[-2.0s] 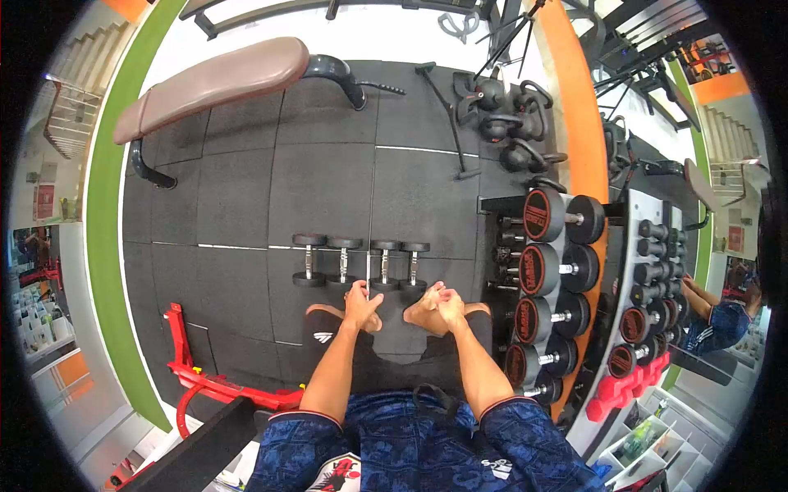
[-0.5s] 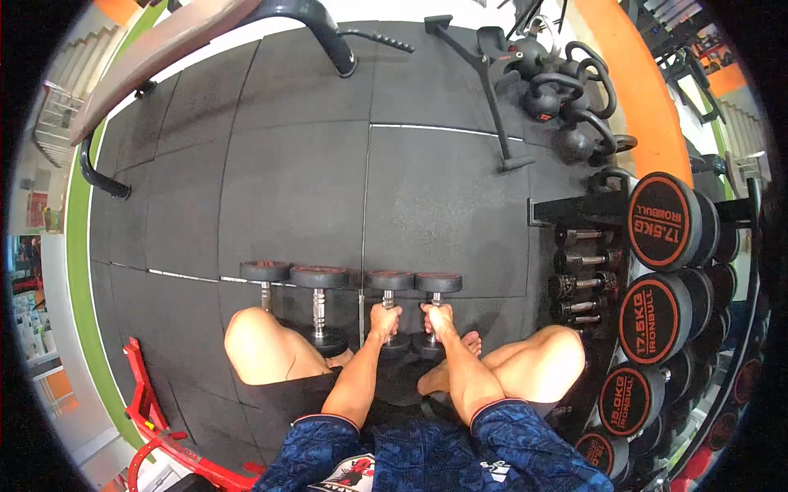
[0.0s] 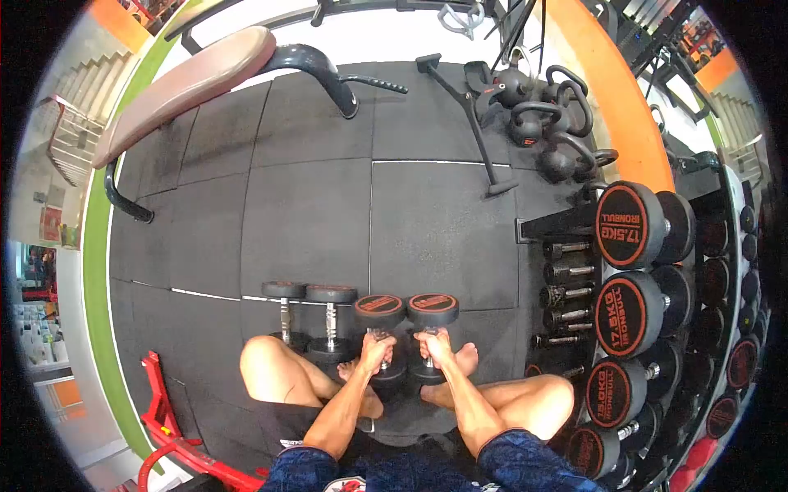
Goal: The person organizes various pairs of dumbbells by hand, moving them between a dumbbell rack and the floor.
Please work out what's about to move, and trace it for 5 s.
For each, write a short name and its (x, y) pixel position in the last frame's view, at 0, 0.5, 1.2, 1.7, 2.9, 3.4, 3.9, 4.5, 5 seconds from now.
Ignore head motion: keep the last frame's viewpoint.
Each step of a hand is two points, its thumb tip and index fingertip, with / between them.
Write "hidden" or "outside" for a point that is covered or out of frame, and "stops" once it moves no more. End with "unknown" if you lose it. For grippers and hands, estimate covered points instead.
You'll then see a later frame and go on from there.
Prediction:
black 5 kg dumbbell: (383, 342) outside hidden hidden hidden hidden hidden hidden hidden
black 5 kg dumbbell: (431, 339) outside hidden hidden hidden hidden hidden hidden hidden
left hand: (395, 341)/(390, 344) outside unknown
right hand: (416, 335)/(425, 341) outside unknown

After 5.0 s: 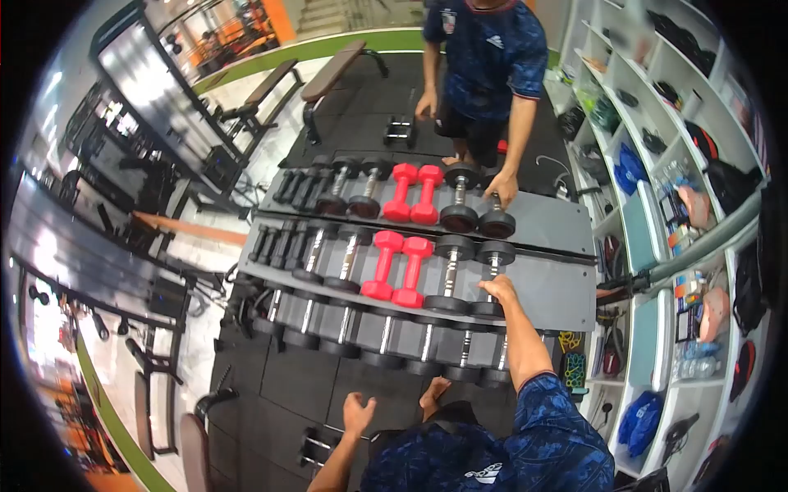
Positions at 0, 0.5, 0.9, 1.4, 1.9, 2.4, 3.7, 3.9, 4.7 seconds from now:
black 7.5 kg dumbbell: (310, 446) (310, 446) (310, 446) (310, 446) (310, 446) (310, 446) (316, 461) (309, 467) (263, 488)
black 7.5 kg dumbbell: (327, 453) (327, 453) (327, 453) (327, 453) (327, 453) (327, 453) (317, 442) (313, 447) (279, 465)
left hand: (374, 399)/(361, 394) (329, 441)/(320, 437) outside outside outside outside (315, 457)/(317, 459) (306, 462)/(308, 465) (263, 486)/(262, 485)
right hand: (480, 287)/(492, 287) (370, 408)/(360, 386) (326, 485)/(309, 469) outside/(281, 485) (260, 483)/(259, 479) (258, 486)/(262, 484) (317, 446)/(318, 447) (313, 451)/(314, 451) (277, 469)/(277, 474)

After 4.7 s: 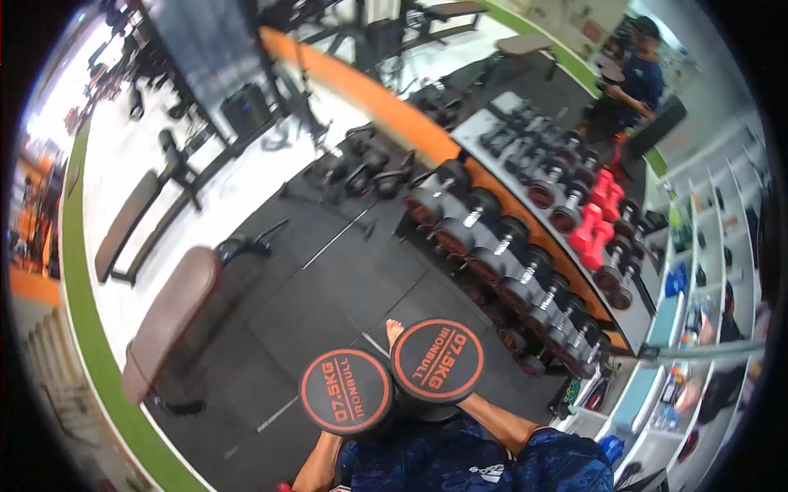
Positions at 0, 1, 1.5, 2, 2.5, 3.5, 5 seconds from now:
black 7.5 kg dumbbell: (350, 396) (527, 394) (581, 374) (597, 364) (612, 362) (629, 304) (639, 300)
black 7.5 kg dumbbell: (436, 367) (567, 452) (619, 417) (643, 360) (648, 327) (646, 324) (646, 321)
left hand: (357, 394)/(357, 392) (546, 391)/(546, 390) (597, 374)/(596, 373) (610, 369)/(610, 368) (623, 362)/(622, 361) (643, 302)/(644, 301) (648, 328)/(653, 318)
right hand: (423, 372)/(423, 378) (562, 463)/(560, 467) (617, 427)/(616, 430) (643, 360)/(642, 365) (649, 320)/(652, 324) (648, 315)/(650, 320) (653, 323)/(646, 324)

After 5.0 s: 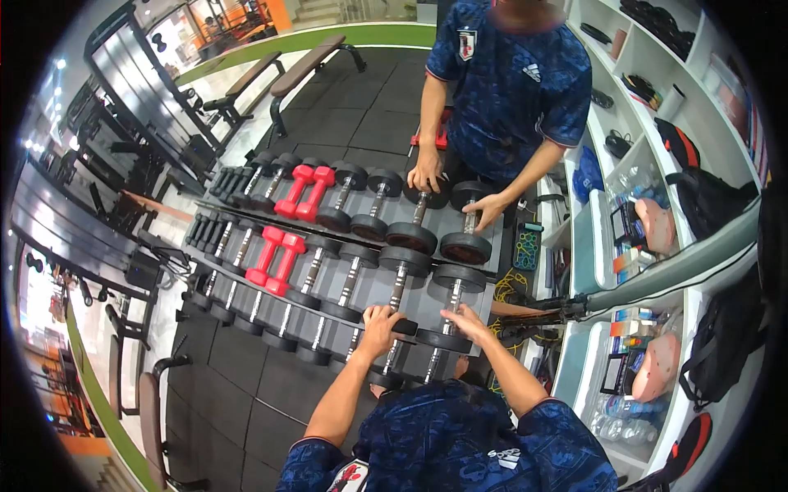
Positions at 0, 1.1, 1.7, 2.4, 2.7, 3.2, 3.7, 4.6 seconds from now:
left hand: (403, 336)/(405, 318) (423, 339)/(423, 329) (410, 353)/(406, 338) (312, 399)/(314, 400) (310, 426)/(313, 428) (308, 474)/(309, 476) (265, 463)/(268, 465) (204, 394)/(205, 396)
right hand: (442, 314)/(453, 312) (452, 350)/(439, 327) (442, 355)/(442, 331) (458, 413)/(472, 389) (457, 413)/(465, 393) (388, 419)/(387, 404) (346, 430)/(346, 423) (217, 325)/(219, 322)

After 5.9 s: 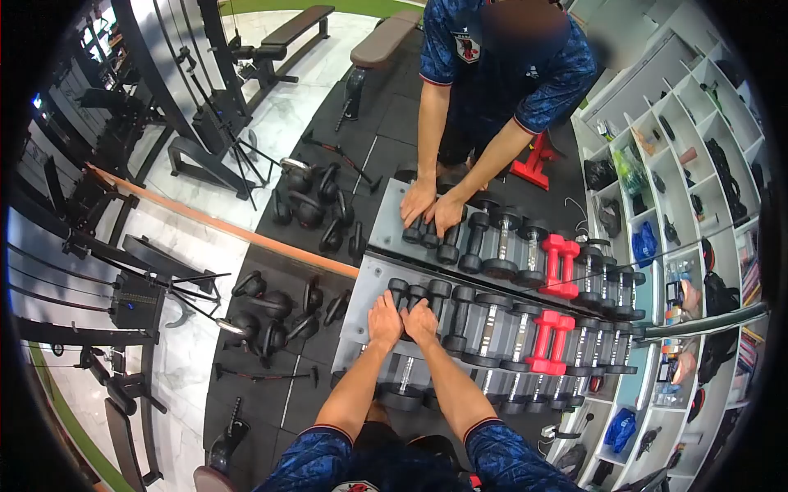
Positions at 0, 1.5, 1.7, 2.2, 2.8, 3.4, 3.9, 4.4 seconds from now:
tiny black dumbbell: (394, 305) (424, 469) outside outside outside outside (330, 480) (318, 436)
tiny black dumbbell: (415, 310) (455, 472) outside outside outside outside (331, 472) (320, 428)
left hand: (401, 310)/(386, 291) (432, 475)/(425, 468) outside outside outside outside (327, 478)/(332, 477) (316, 433)/(319, 435)
right hand: (404, 310)/(422, 307) (444, 480)/(444, 476) outside outside outside outside (325, 477)/(326, 471) (315, 433)/(317, 422)

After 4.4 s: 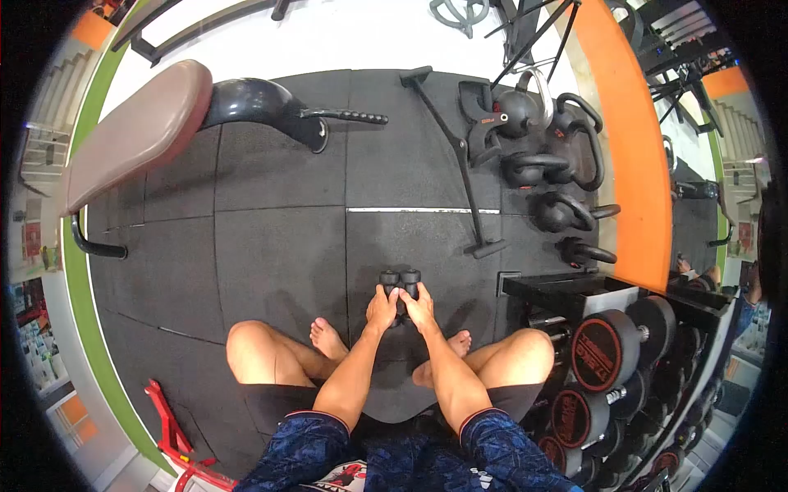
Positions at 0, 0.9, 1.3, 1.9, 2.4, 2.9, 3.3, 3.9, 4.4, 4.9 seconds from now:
small black dumbbell: (693, 420) (693, 420) (693, 420) (693, 420) (693, 420) (693, 420) (696, 416) (695, 411) (692, 447) hidden
left hand: (397, 289)/(385, 292) (363, 341)/(355, 330) (436, 489)/(422, 463) outside unknown
right hand: (402, 290)/(417, 282) (395, 351)/(415, 321) (524, 491)/(523, 470) outside unknown

